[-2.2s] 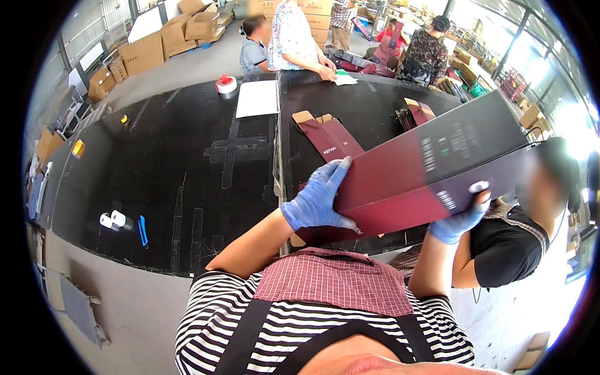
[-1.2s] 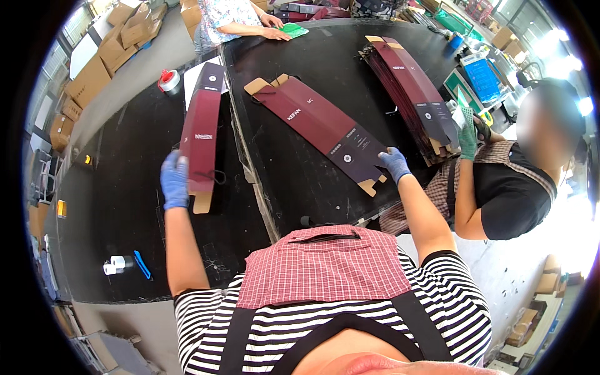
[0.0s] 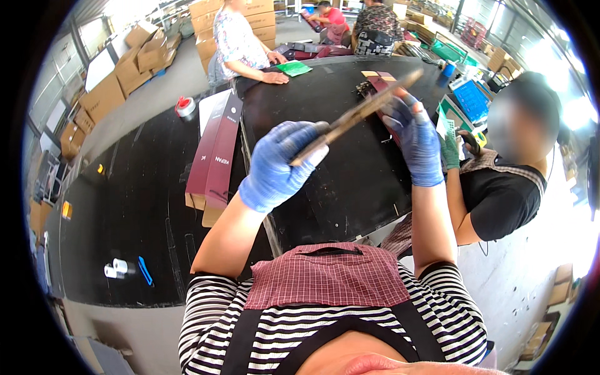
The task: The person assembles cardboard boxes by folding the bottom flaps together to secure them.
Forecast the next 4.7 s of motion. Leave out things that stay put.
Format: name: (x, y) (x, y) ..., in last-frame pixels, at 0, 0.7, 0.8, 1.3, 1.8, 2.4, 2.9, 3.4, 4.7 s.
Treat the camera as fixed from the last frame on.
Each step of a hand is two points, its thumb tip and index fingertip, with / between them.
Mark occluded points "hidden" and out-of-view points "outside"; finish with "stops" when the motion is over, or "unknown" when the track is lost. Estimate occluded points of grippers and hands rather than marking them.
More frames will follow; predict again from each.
maroon and dark purple cardboard box: (356, 116) (313, 149) (321, 149) (329, 148) (338, 161) (378, 154) (395, 159) (395, 163) (407, 164)
left hand: (325, 154)/(321, 130) (305, 128)/(264, 83) (314, 133)/(269, 84) (249, 120)/(291, 32) (302, 110)/(295, 72) (341, 139)/(333, 68) (377, 178)/(358, 82) (358, 124)/(354, 92) (373, 173)/(384, 153)
right hand: (413, 103)/(390, 93) (325, 176)/(325, 111) (333, 170)/(328, 112) (368, 183)/(327, 143) (369, 231)/(382, 96) (401, 179)/(376, 124) (395, 182)/(385, 136) (399, 170)/(393, 118) (385, 210)/(397, 141)

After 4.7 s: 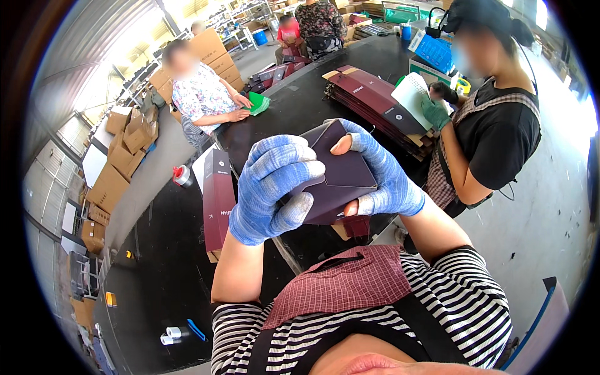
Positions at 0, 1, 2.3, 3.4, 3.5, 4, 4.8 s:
maroon and dark purple cardboard box: (330, 176) (334, 174) (331, 135) (254, 179) (248, 183) (232, 191) (246, 172)
left hand: (314, 192)/(318, 169) (315, 208)/(318, 157) (335, 230)/(306, 189) (247, 224)/(260, 214) (241, 227)/(255, 217) (238, 248)/(245, 236) (259, 247)/(230, 227)
right hand: (347, 219)/(334, 149) (347, 211)/(338, 146) (338, 165)/(344, 131) (357, 218)/(354, 221) (368, 223)/(367, 226) (371, 221)/(367, 225) (364, 215)/(363, 217)

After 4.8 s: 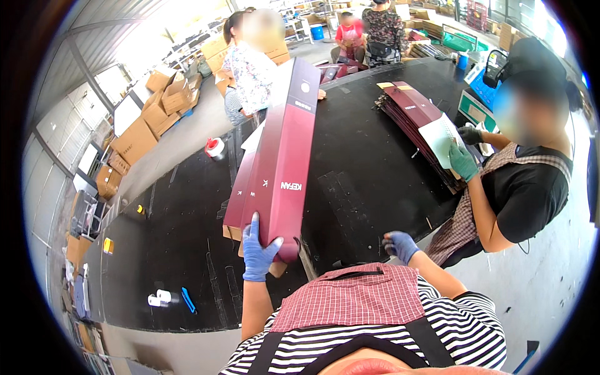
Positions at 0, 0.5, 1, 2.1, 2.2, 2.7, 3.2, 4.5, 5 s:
maroon and dark purple cardboard box: (284, 164) (317, 175) (324, 182) (234, 193) (236, 194) (232, 203) stops
left hand: (279, 240)/(256, 214) (284, 256)/(291, 228) (290, 251)/(294, 227) (236, 228)/(218, 217) (244, 230)/(233, 217) (277, 241)/(266, 230) (304, 257)/(292, 245) (300, 257)/(290, 245) (299, 257)/(289, 244)
right hand: (386, 233)/(385, 234) (356, 202)/(340, 180) (364, 194)/(354, 190) (385, 242)/(380, 244) (385, 242)/(381, 245) (383, 243)/(379, 245) (380, 242)/(375, 244) stops

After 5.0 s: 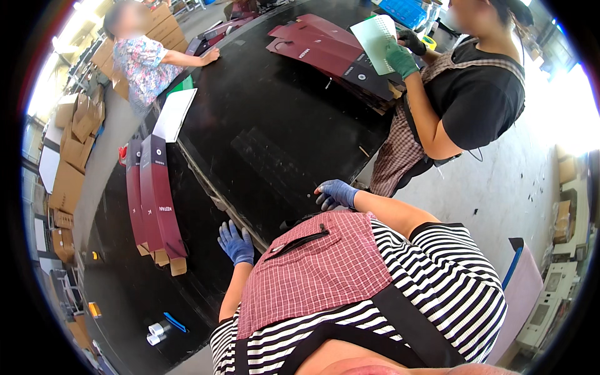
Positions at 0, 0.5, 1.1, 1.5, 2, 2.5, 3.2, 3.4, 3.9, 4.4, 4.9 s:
maroon and dark purple cardboard box: hidden hidden (302, 57) (302, 57) (302, 57) (302, 57) (251, 99) (252, 97) (194, 163) (222, 101) (178, 166)
left hand: (245, 228)/(230, 219) (261, 229)/(241, 218) (263, 240)/(246, 230) (257, 239)/(244, 227) (266, 214)/(246, 201) (248, 204)/(232, 190) (246, 210)/(226, 202) (246, 210)/(226, 202) (253, 184)/(229, 166) (209, 148)/(200, 135) (164, 169)/(141, 129)
right hand: (320, 188)/(316, 192) (329, 181)/(325, 185) (328, 182)/(325, 186) (330, 181)/(327, 185) (330, 180)/(326, 184) (330, 183)/(327, 187) (315, 125)/(331, 109) (309, 135)/(323, 120) (293, 162)/(287, 163) (292, 69)/(291, 42) (224, 219)/(192, 99)

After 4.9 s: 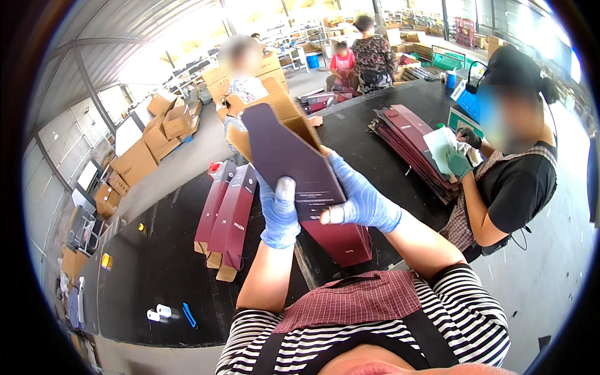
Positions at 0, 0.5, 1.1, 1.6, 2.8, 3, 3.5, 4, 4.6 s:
maroon and dark purple cardboard box: (305, 178) (343, 183) (329, 189) (344, 186) (353, 189) (356, 191) (362, 201) (377, 180) (375, 200)
left hand: (288, 179)/(273, 151) (274, 160)/(291, 123) (301, 164)/(263, 114) (329, 183)/(280, 115) (343, 250)/(349, 182) (341, 245)/(345, 185) (336, 261)/(354, 171) (375, 224)/(373, 182) (385, 232)/(377, 189)
right hand: (326, 213)/(320, 146) (373, 195)/(342, 165) (381, 226)/(350, 120) (384, 178)/(383, 93) (387, 231)/(388, 208) (375, 209)/(371, 163) (379, 205)/(377, 124) (399, 173)/(377, 117) (371, 181)/(366, 170)

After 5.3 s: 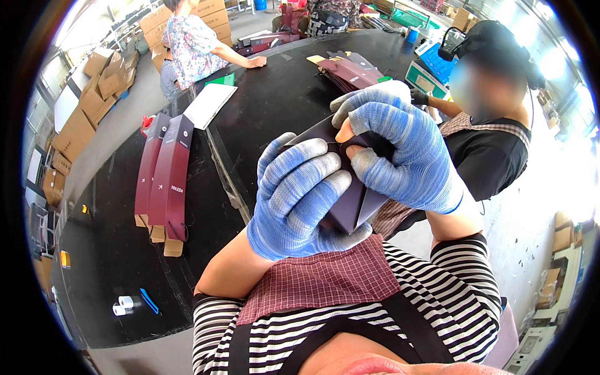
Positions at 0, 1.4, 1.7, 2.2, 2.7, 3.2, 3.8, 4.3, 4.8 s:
maroon and dark purple cardboard box: (347, 173) (344, 168) (348, 168) (342, 172) (341, 167) (343, 167) (346, 170) (348, 170) (363, 167)
left hand: (366, 227)/(344, 174) (359, 217)/(330, 150) (353, 224)/(326, 154) (347, 228)/(323, 162) (345, 225)/(315, 157) (344, 221)/(316, 153) (344, 225)/(318, 154) (346, 224)/(322, 149) (329, 206)/(336, 171)
right hand: (353, 153)/(347, 130) (353, 167)/(337, 120) (367, 181)/(343, 128) (363, 186)/(343, 136) (391, 194)/(362, 146) (432, 189)/(395, 141) (379, 206)/(360, 168) (386, 211)/(367, 175) (401, 237)/(375, 98)

